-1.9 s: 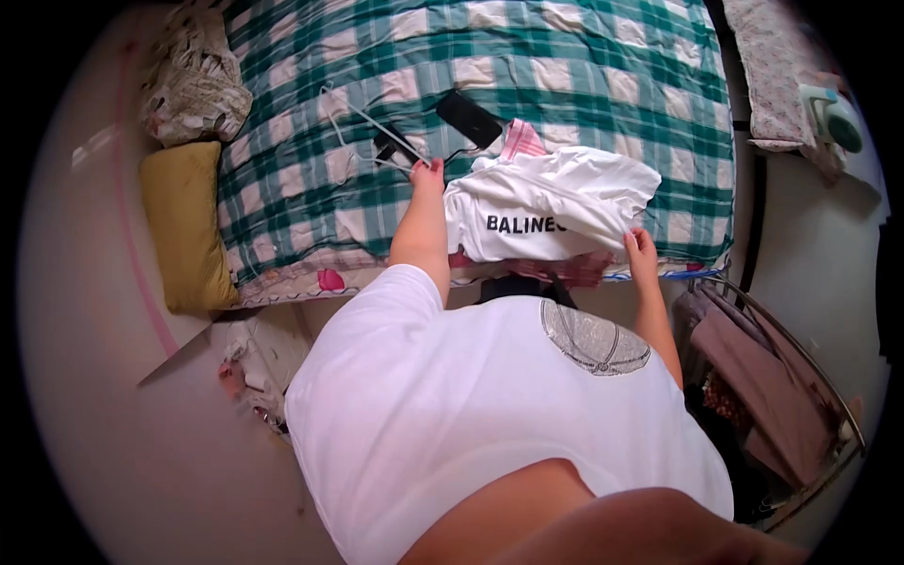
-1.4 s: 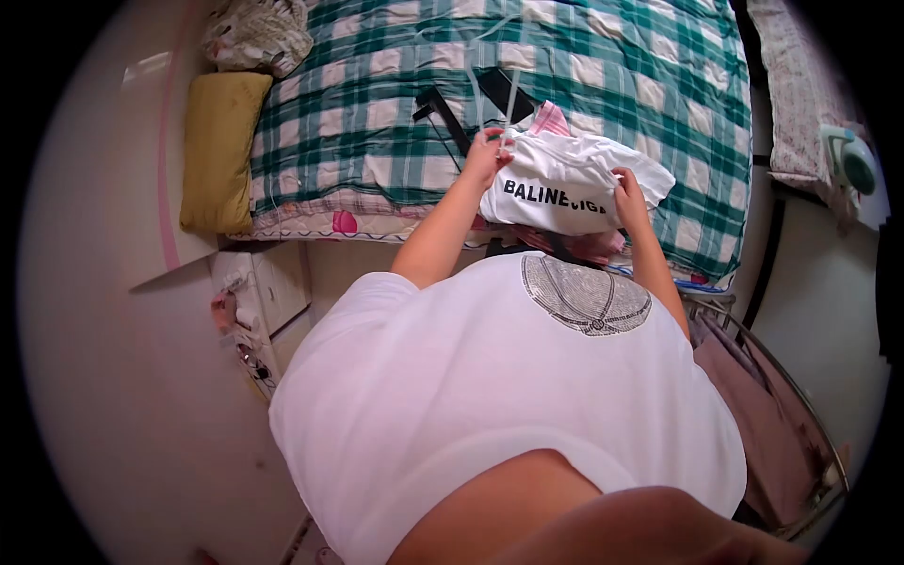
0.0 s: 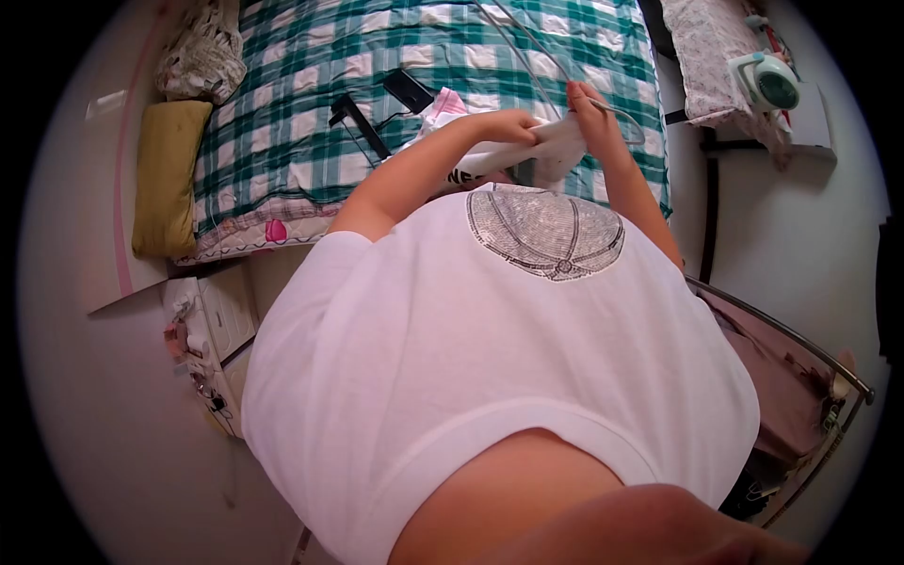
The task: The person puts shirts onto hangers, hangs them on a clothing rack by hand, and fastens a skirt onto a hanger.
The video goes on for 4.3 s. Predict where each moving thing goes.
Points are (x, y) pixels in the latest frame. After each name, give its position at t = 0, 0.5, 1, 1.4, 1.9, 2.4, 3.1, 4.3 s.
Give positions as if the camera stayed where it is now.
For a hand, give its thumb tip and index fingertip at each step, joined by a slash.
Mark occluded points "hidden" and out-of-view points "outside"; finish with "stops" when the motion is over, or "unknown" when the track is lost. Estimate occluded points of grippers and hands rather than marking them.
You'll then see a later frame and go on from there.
white T-shirt with black lettering: (516, 153) (513, 135) (512, 143) (507, 136) (481, 147) (480, 148) (470, 137) (453, 114)
pale wire hanger: (558, 78) (634, 94) (644, 117) (630, 133) (585, 101) (585, 110) (553, 93) (525, 58)
left hand: (528, 146)/(542, 144) (470, 118)/(470, 109) (433, 120)/(428, 116) (466, 89)/(456, 93) (483, 108)/(472, 105) (492, 100)/(475, 108) (498, 90)/(490, 83) (458, 52)/(452, 53)
right hand: (571, 83)/(567, 102) (622, 75)/(619, 95) (633, 101)/(628, 113) (625, 118)/(623, 134) (616, 91)/(621, 111) (609, 98)/(620, 119) (562, 81)/(565, 105) (522, 142)/(522, 130)

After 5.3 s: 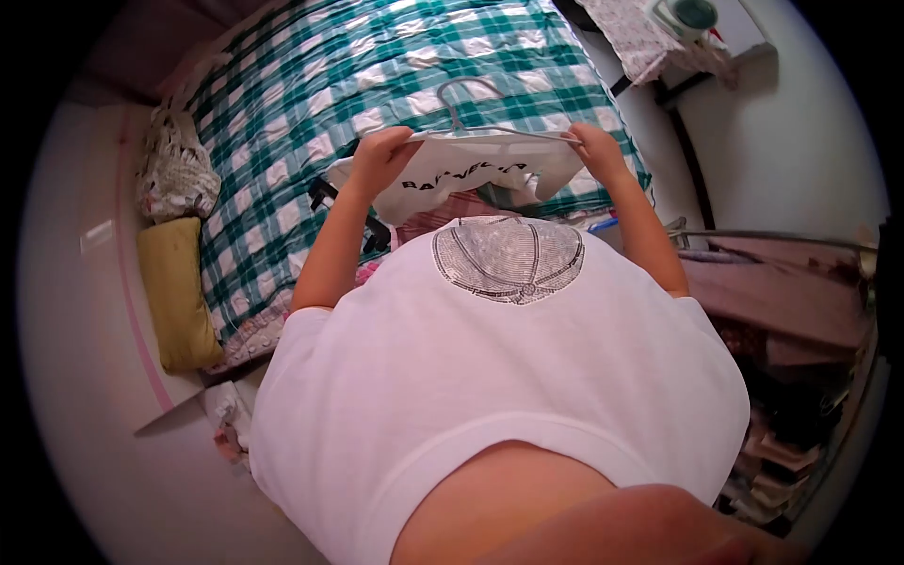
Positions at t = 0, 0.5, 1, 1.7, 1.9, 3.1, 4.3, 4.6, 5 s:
white T-shirt with black lettering: (466, 167) (491, 231) (652, 417) (653, 539) (672, 534) (719, 543) (751, 541) (761, 533) (762, 537)
pale wire hanger: (473, 130) (565, 191) (700, 378) (674, 519) (688, 519) (713, 548) (775, 532) (787, 517) (789, 511)
left hand: (415, 144)/(411, 140) (514, 169)/(506, 162) (668, 299)/(679, 295) (673, 490)/(675, 484) (686, 488)/(687, 481) (699, 539)/(701, 541) (757, 527)/(761, 530) (761, 524)/(764, 527) (762, 521)/(766, 522)
right hand: (566, 139)/(572, 135) (598, 226)/(606, 238) (684, 415)/(674, 423) (655, 527)/(652, 533) (673, 525)/(676, 534) (696, 535)/(702, 535) (758, 531)/(765, 527) (773, 517)/(779, 512) (775, 512)/(781, 507)

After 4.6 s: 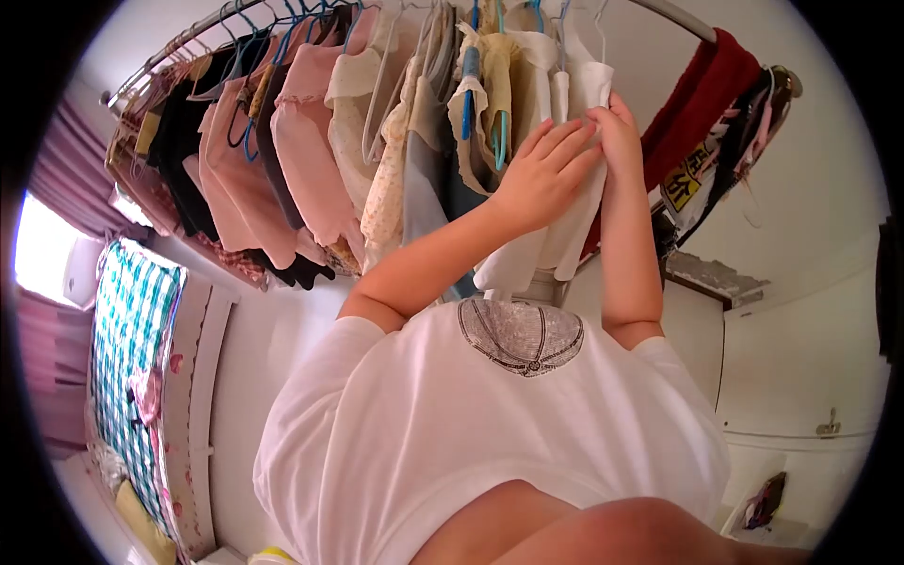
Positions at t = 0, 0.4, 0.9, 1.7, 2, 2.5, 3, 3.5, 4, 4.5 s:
white T-shirt with black lettering: (586, 162) (570, 154) (578, 130) (373, 297) (373, 297) hidden hidden hidden hidden hidden
pale wire hanger: (600, 35) (561, 35) (562, 41) hidden hidden hidden hidden hidden hidden hidden
left hand: (576, 172)/(597, 149) (563, 165)/(572, 144) (551, 186)/(559, 162) (282, 380)/(244, 369) (231, 451)/(197, 449) (178, 428)/(154, 428) unknown
right hand: (592, 109)/(583, 83) (561, 105)/(549, 82) (571, 158)/(561, 129) (281, 368)/(259, 329) (231, 423)/(202, 394) (183, 397)/(162, 376) unknown

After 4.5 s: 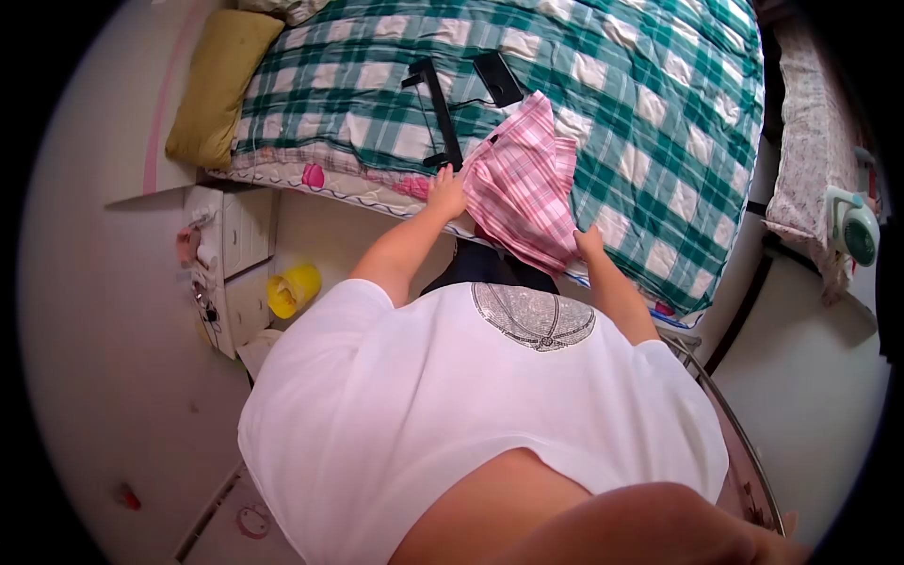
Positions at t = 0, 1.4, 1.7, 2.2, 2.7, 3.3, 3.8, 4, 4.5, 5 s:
pink plaid skirt: (520, 184) (525, 178) (532, 171) (488, 193) (491, 191) (510, 174) (505, 168) (502, 152) (509, 161) (502, 174)
black clip hanger: (438, 113) (450, 106) (488, 79) (607, 79) (630, 119) (638, 99) (596, 122) (637, 109) (641, 131) (642, 178)
left hand: (463, 195)/(460, 174) (488, 169)/(481, 166) (489, 180)/(487, 165) (476, 165)/(485, 145) (483, 146)/(501, 134) (525, 110)/(557, 90) (526, 104)/(547, 86) (501, 110)/(505, 82) (501, 115)/(505, 96) (479, 118)/(481, 93)
right hand: (572, 231)/(590, 223) (557, 209)/(564, 205) (573, 185)/(589, 178) (621, 124)/(676, 97) (643, 103)/(641, 89) (627, 128)/(622, 116) (589, 160)/(586, 115) (625, 132)/(626, 100) (635, 149)/(633, 134) (628, 186)/(641, 179)

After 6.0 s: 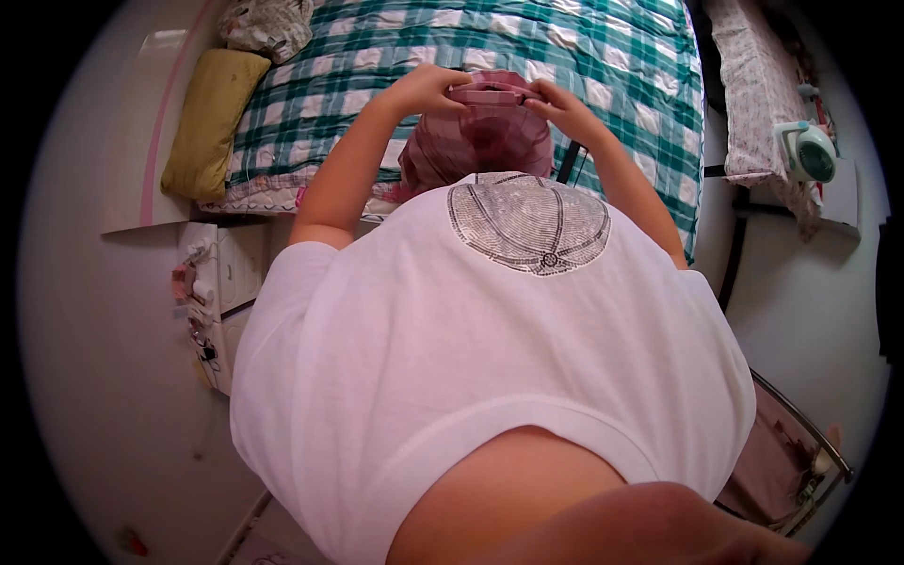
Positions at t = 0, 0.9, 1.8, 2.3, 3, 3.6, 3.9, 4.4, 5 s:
pink plaid skirt: (480, 134) (494, 116) (514, 113) (541, 136) (528, 115) (514, 126) (508, 124) (484, 132) (496, 138)
left hand: (460, 104)/(466, 90) (414, 76)/(423, 60) (411, 70)/(414, 66) (441, 90)/(445, 89) (488, 123)/(489, 104) (448, 89)/(450, 83) (456, 91)/(461, 84) (492, 94)/(488, 86) (452, 96)/(435, 86)
right hand: (525, 103)/(525, 99) (601, 96)/(603, 90) (622, 103)/(628, 102) (597, 98)/(595, 95) (603, 57)/(598, 64) (634, 124)/(631, 119) (633, 124)/(627, 118) (538, 132)/(533, 127) (598, 148)/(598, 141)

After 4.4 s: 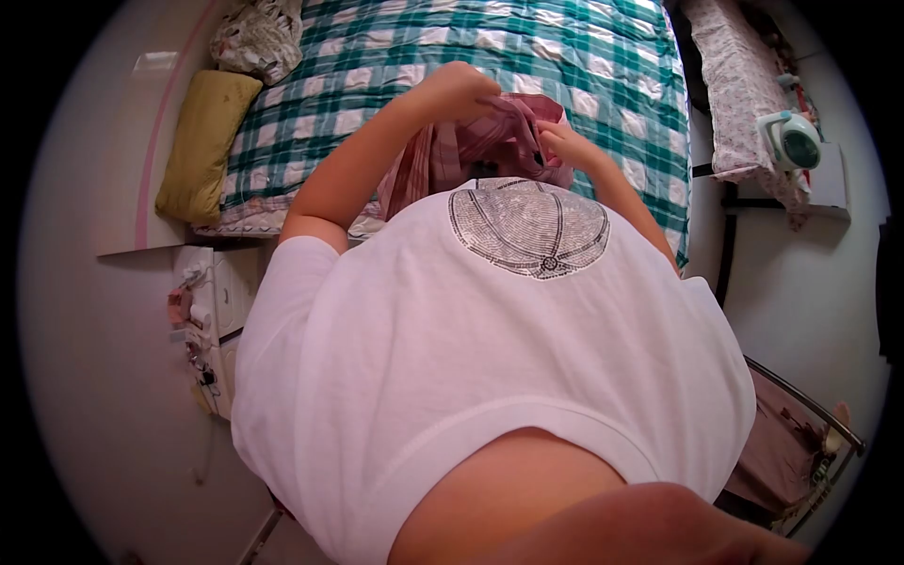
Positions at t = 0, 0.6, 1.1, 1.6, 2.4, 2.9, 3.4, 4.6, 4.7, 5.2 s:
pink plaid skirt: (480, 144) (491, 149) (507, 119) (511, 140) (475, 116) (475, 120) (471, 131) (482, 146) (479, 149) (479, 156)
black clip hanger: (554, 172) (554, 172) (554, 172) (554, 172) (560, 181) (554, 179) (582, 172) (534, 117) (530, 121) (546, 146)
left hand: (486, 106)/(482, 99) (448, 110)/(431, 100) (433, 83)/(429, 76) (445, 107)/(445, 100) (402, 106)/(392, 104) (427, 118)/(418, 117) (428, 130)/(429, 116) (509, 113)/(497, 102) (511, 118)/(501, 107) (507, 154)/(520, 143)
right hand: (532, 141)/(526, 137) (589, 155)/(589, 148) (614, 111)/(613, 108) (616, 138)/(615, 135) (546, 211)/(546, 200) (525, 223)/(530, 209) (572, 200)/(584, 190) (527, 132)/(533, 98) (513, 141)/(512, 113) (542, 163)/(524, 140)

